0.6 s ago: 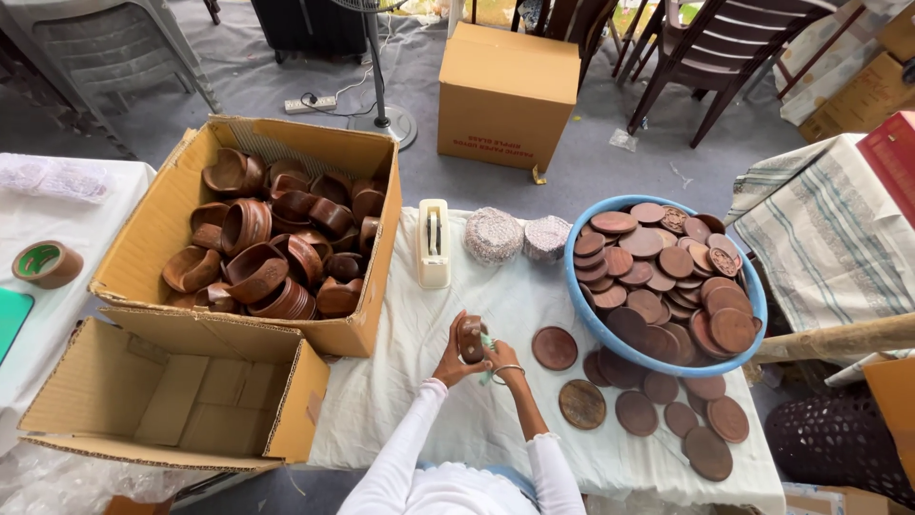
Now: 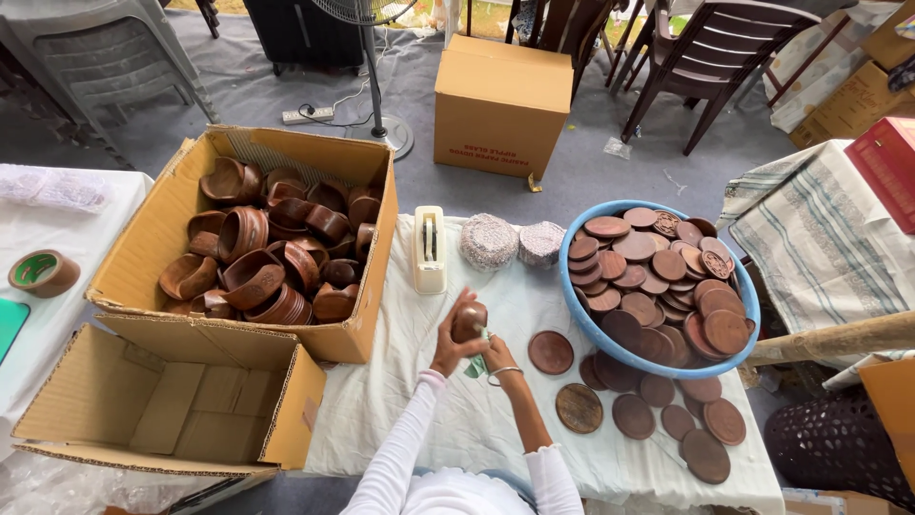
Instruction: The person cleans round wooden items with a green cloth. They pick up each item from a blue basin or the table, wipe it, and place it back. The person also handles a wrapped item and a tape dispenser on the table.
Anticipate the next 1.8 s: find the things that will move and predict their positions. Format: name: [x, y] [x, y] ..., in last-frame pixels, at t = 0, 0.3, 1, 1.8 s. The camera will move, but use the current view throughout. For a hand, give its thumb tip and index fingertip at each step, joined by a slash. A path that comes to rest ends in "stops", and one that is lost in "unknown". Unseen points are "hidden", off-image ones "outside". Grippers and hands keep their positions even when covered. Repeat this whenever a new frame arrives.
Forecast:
small brown wooden bowl: [469, 322] [460, 325] [453, 346] [468, 349]
green cloth: [478, 362] [509, 311] [461, 359] [463, 356]
left hand: [487, 342]/[468, 288] [438, 309]/[455, 286] [461, 324]/[470, 309] [466, 325]/[477, 319]
right hand: [480, 340]/[480, 335] [509, 319]/[522, 306] [463, 360]/[459, 348] [471, 358]/[466, 345]

